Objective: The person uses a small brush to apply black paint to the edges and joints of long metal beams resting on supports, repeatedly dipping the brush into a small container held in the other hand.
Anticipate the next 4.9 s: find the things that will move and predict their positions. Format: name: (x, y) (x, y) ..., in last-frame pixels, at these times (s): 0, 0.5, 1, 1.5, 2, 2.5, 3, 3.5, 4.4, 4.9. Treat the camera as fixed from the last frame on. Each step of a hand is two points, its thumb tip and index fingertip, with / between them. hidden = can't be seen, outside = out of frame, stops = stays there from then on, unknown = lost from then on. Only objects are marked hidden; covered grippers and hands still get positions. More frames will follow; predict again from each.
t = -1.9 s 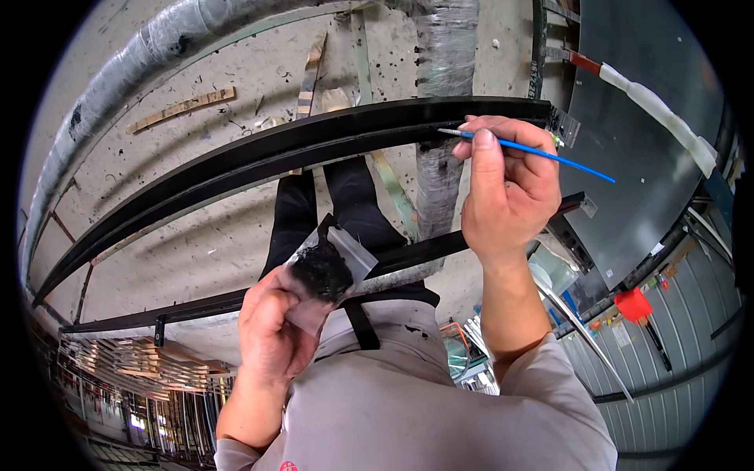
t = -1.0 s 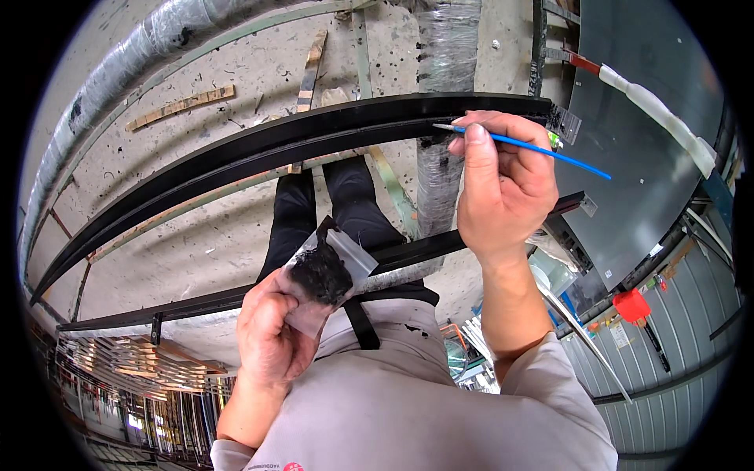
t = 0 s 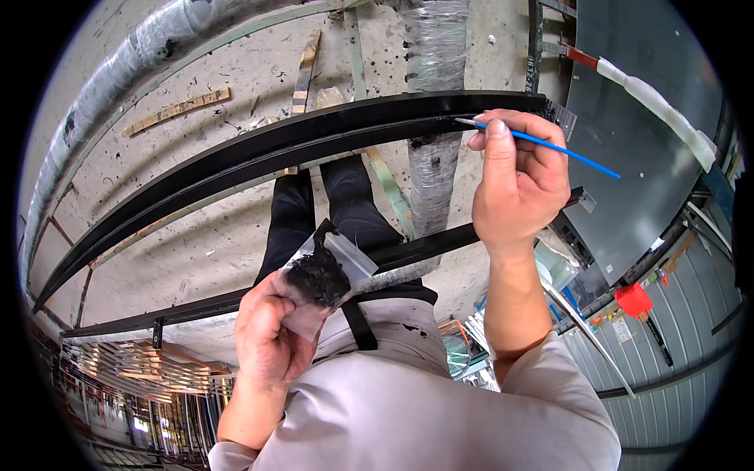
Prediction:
small blue paintbrush: (523, 144) (524, 145) (525, 145) (490, 152) (496, 148) (491, 150) (495, 152) (494, 156) (496, 165) (544, 161)
small clear plastic bag with black paint: (319, 278) (322, 278) (322, 276) (318, 275) (314, 276) (315, 276) (316, 276) (316, 277) (321, 273) (332, 268)

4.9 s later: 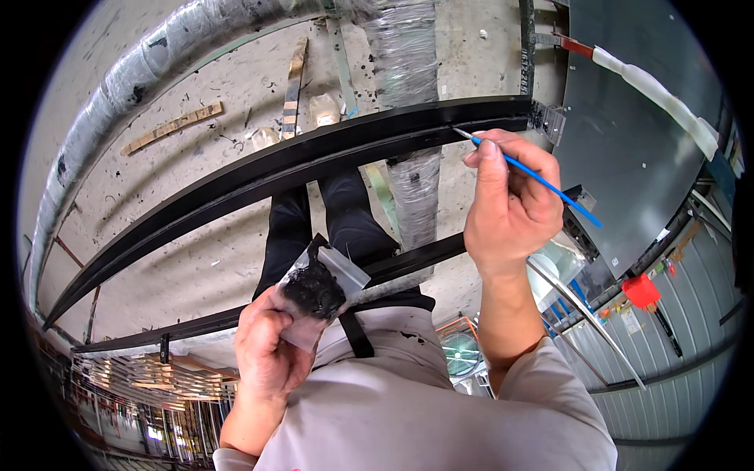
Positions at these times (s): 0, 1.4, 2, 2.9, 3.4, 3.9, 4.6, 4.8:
small blue paintbrush: (529, 172) (501, 193) (551, 179) (525, 260) (263, 456) (166, 436) (106, 409) (95, 398)
small clear plastic bag with black paint: (316, 291) (320, 289) (321, 294) (296, 364) (225, 412) (198, 413) (136, 404) (120, 396)
left hand: (281, 319)/(306, 290) (287, 317)/(311, 282) (286, 323)/(306, 292) (285, 382)/(294, 346) (225, 413)/(219, 408) (203, 417)/(196, 413) (141, 410)/(136, 404) (124, 401)/(119, 396)
right hand: (488, 149)/(496, 143) (456, 159)/(474, 153) (520, 148)/(532, 146) (472, 236)/(480, 225) (235, 430)/(227, 436) (165, 430)/(164, 435) (109, 409)/(106, 411) (97, 398)/(95, 400)

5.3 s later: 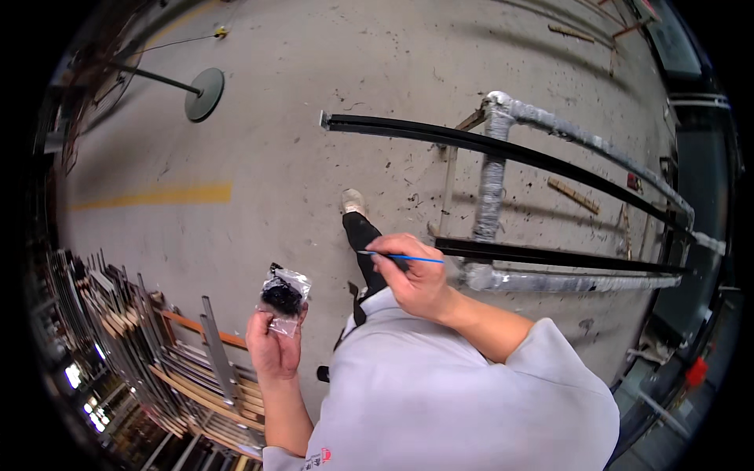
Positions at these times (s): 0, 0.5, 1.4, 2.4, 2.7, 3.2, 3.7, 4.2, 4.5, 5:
small blue paintbrush: (401, 257) (333, 118) (392, 5) (527, 41) (581, 89) (641, 132) (663, 149) (666, 151) (669, 151) (675, 172)
small clear plastic bag with black paint: (284, 297) (218, 115) outside (562, 32) (608, 90) (626, 143) (642, 161) (657, 169) (659, 169) (664, 189)
left hand: (266, 314)/(270, 293) (198, 115)/(215, 104) outside (558, 23)/(561, 26) (614, 86)/(607, 93) (633, 142)/(622, 146) (648, 154)/(639, 158) (664, 166)/(654, 174) (665, 167)/(656, 174) (669, 189)/(661, 191)
right hand: (379, 258)/(379, 252) (313, 116)/(320, 105) outside (535, 45)/(542, 50) (588, 92)/(595, 101) (637, 133)/(641, 143) (656, 151)/(664, 163) (661, 158)/(668, 167) (664, 160)/(671, 168) (671, 177)/(674, 183)

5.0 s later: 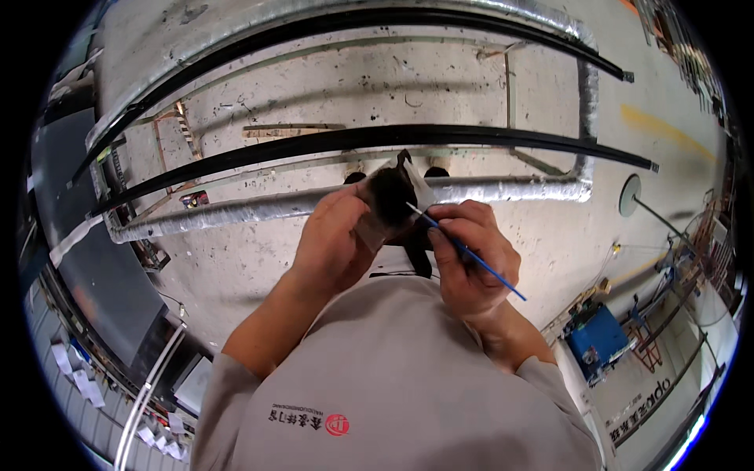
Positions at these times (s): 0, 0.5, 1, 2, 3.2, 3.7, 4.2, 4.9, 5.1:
small blue paintbrush: (467, 251) (468, 221) (439, 164) (430, 160) (416, 162) (403, 154) (398, 156) (452, 158) (503, 165)
small clear plastic bag with black paint: (391, 197) (341, 198) (338, 210) (338, 206) (339, 212) (333, 217) (330, 218) (337, 217) (345, 216)
left hand: (367, 209)/(401, 186) (317, 202)/(346, 185) (315, 217)/(340, 202) (313, 211)/(336, 201) (314, 222)/(339, 204) (308, 226)/(333, 209) (306, 227)/(332, 209) (311, 220)/(334, 208) (320, 218)/(343, 206)
right hand: (435, 232)/(446, 226) (440, 204)/(448, 193) (422, 152)/(425, 145) (413, 151)/(412, 143) (400, 149)/(399, 142) (386, 145)/(384, 138) (382, 147)/(379, 139) (435, 150)/(435, 140) (483, 156)/(486, 147)

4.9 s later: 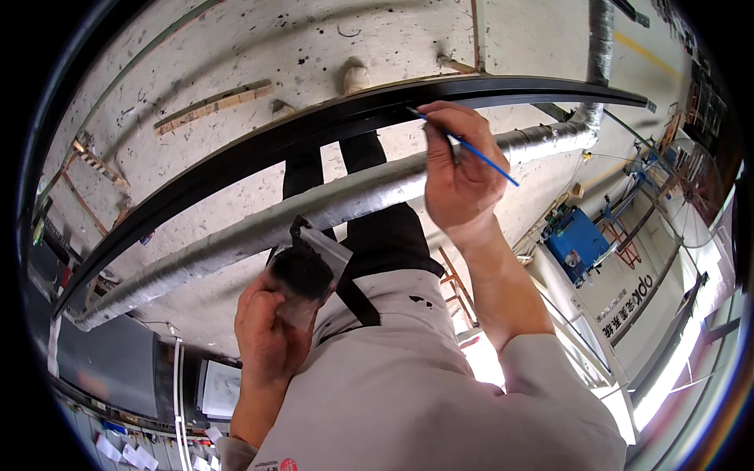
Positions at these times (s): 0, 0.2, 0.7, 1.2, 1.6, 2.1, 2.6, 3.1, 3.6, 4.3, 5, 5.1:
small blue paintbrush: (467, 144) (536, 143) (546, 156) (589, 154) (598, 148) (442, 186) (159, 299) (146, 376) (139, 376) (141, 375) (127, 288) (126, 288)
small clear plastic bag with black paint: (305, 272) (316, 268) (347, 252) (430, 228) (480, 239) (277, 326) (168, 338) (126, 319) (117, 332) (122, 326) (129, 322) (130, 322)
left hand: (272, 293)/(295, 257) (283, 288)/(307, 253) (314, 277)/(333, 237) (406, 263)/(408, 212) (464, 267)/(474, 232) (259, 343)/(284, 313) (164, 354)/(165, 324) (122, 329)/(125, 308) (114, 339)/(116, 324) (116, 335)/(122, 316) (122, 332)/(129, 311) (122, 332)/(130, 311)
right hand: (432, 127)/(436, 117) (502, 126)/(510, 116) (532, 138)/(542, 131) (578, 143)/(590, 140) (580, 136)/(582, 126) (402, 175)/(400, 157) (154, 291)/(142, 291) (143, 353)/(127, 362) (136, 357)/(123, 362) (135, 354)/(126, 360) (121, 271)/(113, 268) (119, 270)/(112, 269)

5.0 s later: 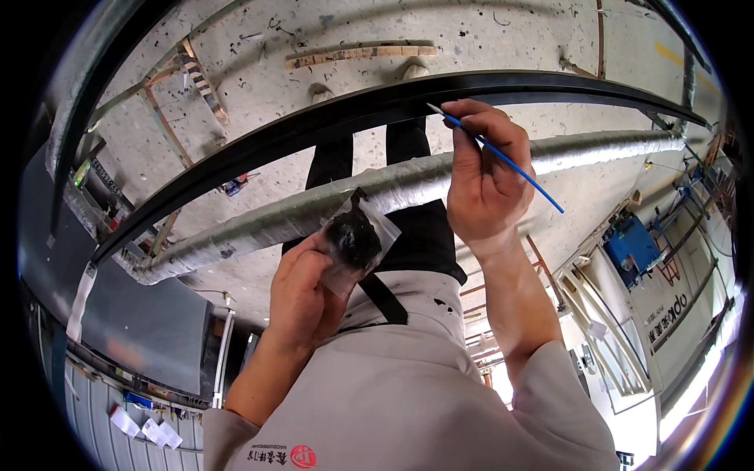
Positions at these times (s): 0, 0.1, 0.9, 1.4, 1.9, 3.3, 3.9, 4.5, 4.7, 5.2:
small blue paintbrush: (497, 153) (495, 152) (484, 145) (481, 145) (505, 144) (523, 143) (526, 141) (522, 142) (530, 142) hidden
small clear plastic bag with black paint: (355, 241) (354, 241) (351, 246) (351, 247) (353, 249) (368, 246) (371, 246) stops
left hand: (327, 260)/(355, 224) (326, 261)/(354, 225) (323, 267)/(350, 232) (322, 268)/(350, 233) (325, 271)/(353, 232) (337, 266)/(366, 234) (341, 266)/(370, 234) (340, 265)/(370, 229) (340, 267)/(370, 227) (344, 263)/(372, 229)
right hand: (464, 131)/(469, 117) (459, 128)/(467, 118) (447, 119)/(455, 113) (448, 119)/(453, 113) (477, 119)/(482, 111) (492, 117)/(501, 113) stops

